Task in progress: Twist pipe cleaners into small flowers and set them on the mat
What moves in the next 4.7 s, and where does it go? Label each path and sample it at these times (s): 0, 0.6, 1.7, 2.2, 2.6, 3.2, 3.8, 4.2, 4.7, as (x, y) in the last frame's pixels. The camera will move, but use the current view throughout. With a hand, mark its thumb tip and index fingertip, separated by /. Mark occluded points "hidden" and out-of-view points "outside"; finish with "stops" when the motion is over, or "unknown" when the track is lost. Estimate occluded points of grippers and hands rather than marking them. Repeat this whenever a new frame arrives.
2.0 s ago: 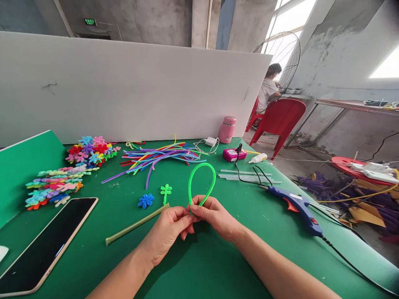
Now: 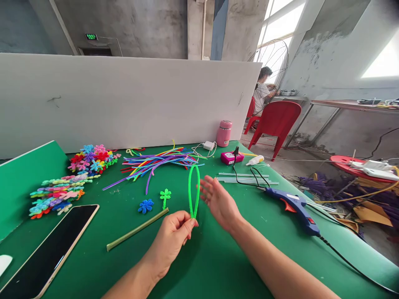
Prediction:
long bright green pipe cleaner: (194, 192) (200, 204) (208, 220) (210, 221) (218, 228) (183, 249) (181, 251) (180, 253) (177, 257)
left hand: (198, 220)/(194, 232) (201, 240)/(191, 251) (208, 257)/(200, 266) (209, 261)/(200, 266) (197, 228)/(204, 246) (189, 215)/(194, 225) (189, 218)/(193, 226) (192, 218)/(193, 233) (191, 217)/(193, 228)
right hand: (212, 178)/(204, 179) (199, 192)/(196, 208) (210, 182)/(204, 185) (210, 183)/(206, 185) (211, 183)/(206, 187) (187, 207)/(176, 212) (189, 209)/(181, 216) (188, 209)/(183, 217) (189, 207)/(181, 212)

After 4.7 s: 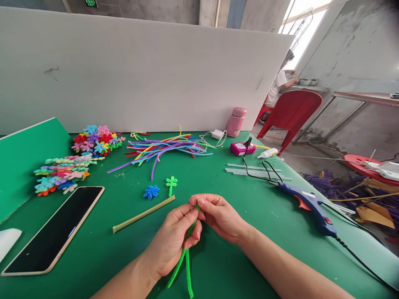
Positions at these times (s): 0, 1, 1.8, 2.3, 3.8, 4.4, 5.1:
long bright green pipe cleaner: (186, 248) hidden (130, 251) hidden (179, 233) hidden hidden
left hand: (202, 208)/(203, 219) (196, 227)/(190, 245) (186, 248)/(183, 271) (198, 274)/(185, 290) (181, 198)/(184, 202) unknown
right hand: (200, 198)/(191, 203) (197, 228)/(197, 227) (203, 261)/(207, 267) (205, 268)/(219, 277) (204, 205)/(197, 197) (201, 203)/(196, 196) (204, 200)/(199, 192)

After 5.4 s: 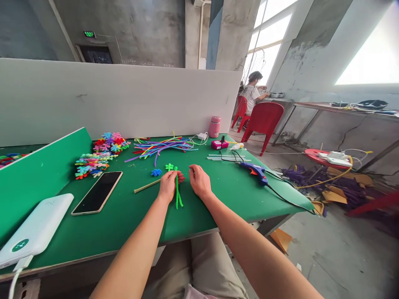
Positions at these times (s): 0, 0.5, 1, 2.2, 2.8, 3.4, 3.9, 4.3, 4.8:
long bright green pipe cleaner: (178, 189) (178, 189) (178, 190) (179, 189) (184, 181) (184, 184) (183, 182) (182, 184) (181, 185)
left hand: (177, 168)/(178, 165) (181, 169)/(181, 172) (180, 170)/(181, 172) (181, 169)/(182, 171) (186, 169)/(188, 173) (188, 172)/(185, 179) stops
right hand: (191, 170)/(188, 168) (189, 170)/(187, 167) (190, 170)/(187, 166) (189, 168)/(187, 167) (185, 163)/(184, 169) (186, 166)/(188, 170) stops

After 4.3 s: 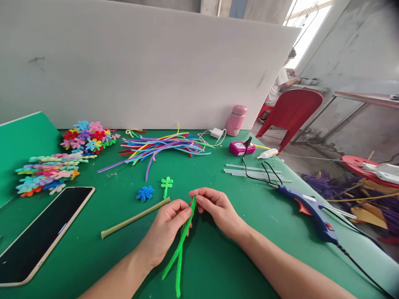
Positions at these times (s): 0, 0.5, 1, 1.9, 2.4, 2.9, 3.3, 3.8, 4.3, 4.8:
long bright green pipe cleaner: (183, 239) (182, 240) (182, 242) (183, 237) (185, 237) (194, 246) (195, 232) (188, 237) (210, 232) (190, 209)
left hand: (193, 208)/(192, 219) (193, 207)/(192, 218) (193, 207)/(192, 217) (193, 206)/(192, 214) (193, 207)/(192, 209) (199, 207)/(195, 215) (199, 205)/(194, 212) (197, 208)/(195, 215) (193, 205)/(191, 212) (189, 204)/(191, 203)
right hand: (196, 196)/(189, 197) (195, 198)/(189, 196) (194, 199)/(188, 197) (194, 197)/(187, 194) (195, 198)/(188, 195) (197, 200)/(193, 192) (196, 211)/(193, 194) (194, 221)/(191, 200) (201, 212)/(194, 196) (200, 210)/(194, 197)

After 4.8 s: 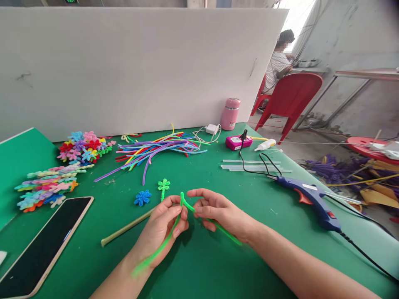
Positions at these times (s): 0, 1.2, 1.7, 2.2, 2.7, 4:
long bright green pipe cleaner: (184, 211) (193, 246) (190, 235) (190, 236) (194, 242) (195, 247)
left hand: (183, 206)/(185, 205) (194, 210)/(195, 221) (190, 208)/(190, 219) (188, 206)/(187, 221) (187, 206)/(184, 222) (193, 211)/(186, 227)
right hand: (194, 212)/(188, 199) (187, 224)/(181, 206) (187, 214)/(187, 195) (188, 211)/(188, 193) (191, 208)/(191, 192) (193, 213)/(198, 220)

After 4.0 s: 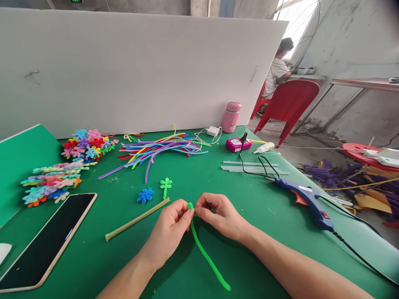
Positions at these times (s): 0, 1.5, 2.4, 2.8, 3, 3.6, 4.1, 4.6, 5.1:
long bright green pipe cleaner: (198, 241) (193, 229) (192, 228) (191, 228) (192, 231) (189, 235) (193, 236) stops
left hand: (195, 208)/(189, 222) (190, 211)/(193, 223) (191, 203)/(186, 217) (195, 205)/(187, 217) (196, 205)/(187, 217) (194, 207)/(185, 219) (194, 213)/(191, 230) (195, 212)/(189, 227) (198, 212)/(189, 223)
right hand: (196, 210)/(200, 216) (197, 214)/(203, 218) (194, 215)/(190, 214) (195, 211)/(191, 210) (194, 209)/(190, 206) (195, 213)/(192, 210) (199, 211)/(203, 220) (197, 212)/(199, 217) (199, 211)/(202, 221)

